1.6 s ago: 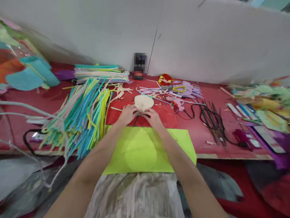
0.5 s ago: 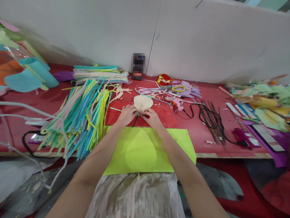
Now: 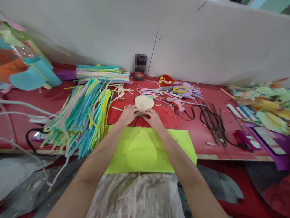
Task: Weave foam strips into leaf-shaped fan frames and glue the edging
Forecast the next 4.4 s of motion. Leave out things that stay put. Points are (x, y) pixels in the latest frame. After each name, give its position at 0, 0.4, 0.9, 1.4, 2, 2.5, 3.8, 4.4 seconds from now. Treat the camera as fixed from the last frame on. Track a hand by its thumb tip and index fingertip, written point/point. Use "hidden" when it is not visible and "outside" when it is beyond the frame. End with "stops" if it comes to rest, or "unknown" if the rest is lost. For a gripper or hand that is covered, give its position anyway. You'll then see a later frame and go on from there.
cream woven leaf-shaped fan with mint edging: (144, 104) (144, 103) (144, 104) (145, 104) (142, 97) (153, 88) (159, 103) (161, 105)
left hand: (139, 113)/(140, 113) (139, 113)/(140, 113) (131, 104)/(131, 102) unknown
right hand: (143, 116)/(141, 115) (143, 116)/(141, 115) (143, 116)/(141, 115) (144, 116)/(141, 115) (150, 110)/(148, 108) (152, 99)/(150, 97) (157, 101)/(149, 103) (163, 102)/(157, 99)

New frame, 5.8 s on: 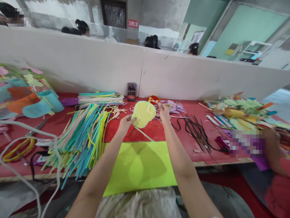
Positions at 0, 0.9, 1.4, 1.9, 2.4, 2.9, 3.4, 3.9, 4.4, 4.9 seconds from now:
cream woven leaf-shaped fan with mint edging: (143, 114) (141, 110) (139, 110) (133, 110) (134, 113) (148, 112) (143, 114) (141, 111) (143, 110) (146, 110)
left hand: (135, 119)/(135, 116) (135, 117)/(134, 114) (132, 117)/(131, 114) (128, 118)/(126, 115) (129, 121)/(131, 119) (132, 124)/(135, 120) (134, 123)/(134, 121) (132, 121)/(131, 119) (131, 121)/(131, 121) (133, 122)/(133, 121)

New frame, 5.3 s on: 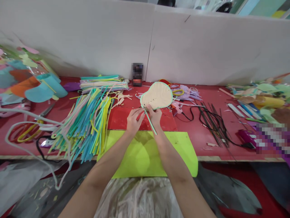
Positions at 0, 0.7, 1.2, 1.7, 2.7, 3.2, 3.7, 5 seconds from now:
cream woven leaf-shaped fan with mint edging: (157, 96) (158, 98) (155, 97) (157, 96) (165, 96) (163, 97) (159, 96) (163, 97)
left hand: (144, 114)/(145, 110) (143, 112)/(141, 110) (142, 111)/(143, 110) (136, 109)/(139, 109) (146, 111)/(147, 112) (146, 111)/(147, 113) (142, 110)/(141, 112) (145, 110)/(145, 111)
right hand: (148, 105)/(147, 105) (149, 105)/(150, 102) (150, 104)/(150, 101) (149, 107)/(150, 103) (154, 104)/(154, 101) (154, 104)/(154, 101) (153, 104)/(152, 102) (155, 103)/(154, 101)

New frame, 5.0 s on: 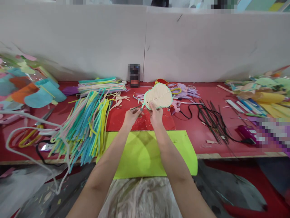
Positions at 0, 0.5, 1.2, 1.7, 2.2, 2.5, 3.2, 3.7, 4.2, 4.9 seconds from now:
cream woven leaf-shaped fan with mint edging: (159, 97) (153, 95) (160, 95) (159, 97) (151, 98) (151, 97) (161, 95) (158, 97) (153, 96) (158, 95)
left hand: (142, 110)/(142, 112) (135, 110)/(135, 111) (139, 107)/(140, 109) (142, 110)/(142, 112) (137, 111)/(136, 113) (134, 109)/(133, 111) (140, 111)/(138, 109) (142, 112)/(141, 112) (135, 111)/(135, 111) (136, 109)/(137, 111)
right hand: (151, 103)/(150, 101) (147, 106)/(146, 103) (148, 104)/(150, 101) (150, 104)/(151, 101) (147, 106)/(147, 104) (145, 108)/(145, 105) (150, 104)/(151, 102) (151, 104)/(151, 101) (147, 106)/(147, 103) (148, 105)/(149, 103)

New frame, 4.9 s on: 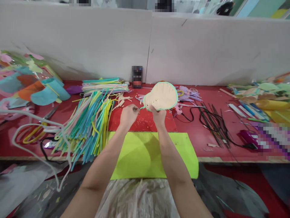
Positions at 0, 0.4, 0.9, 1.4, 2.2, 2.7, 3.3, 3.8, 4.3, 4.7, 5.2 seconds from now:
left hand: (139, 110)/(139, 112) (145, 113)/(145, 114) (140, 111)/(138, 113) (136, 109)/(135, 110) (146, 114)/(145, 115) (136, 111)/(135, 112) (139, 110)/(139, 111) (144, 114)/(143, 115) (136, 114)/(135, 115) (134, 112)/(135, 113) (142, 113)/(143, 115)

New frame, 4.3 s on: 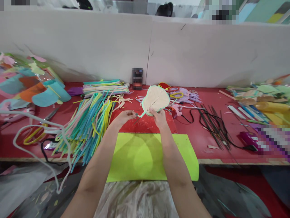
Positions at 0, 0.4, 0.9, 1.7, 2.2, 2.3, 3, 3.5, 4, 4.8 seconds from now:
cream woven leaf-shaped fan with mint edging: (156, 99) (157, 99) (165, 99) (158, 99) (162, 98) (164, 98) (169, 101) (155, 101) (159, 99) (165, 99)
left hand: (137, 116)/(135, 116) (135, 113)/(135, 115) (142, 115)/(143, 117) (139, 116)/(137, 117) (137, 113)/(137, 114) (138, 112)/(138, 114) (143, 111)/(144, 113) (141, 117)/(141, 117) (140, 116)/(138, 118) (139, 112)/(140, 111)
right hand: (150, 109)/(150, 106) (148, 109)/(149, 107) (154, 107)/(155, 104) (152, 109)/(153, 105) (152, 108)/(154, 104) (153, 107)/(155, 103) (156, 106)/(158, 104) (152, 108)/(152, 105) stops

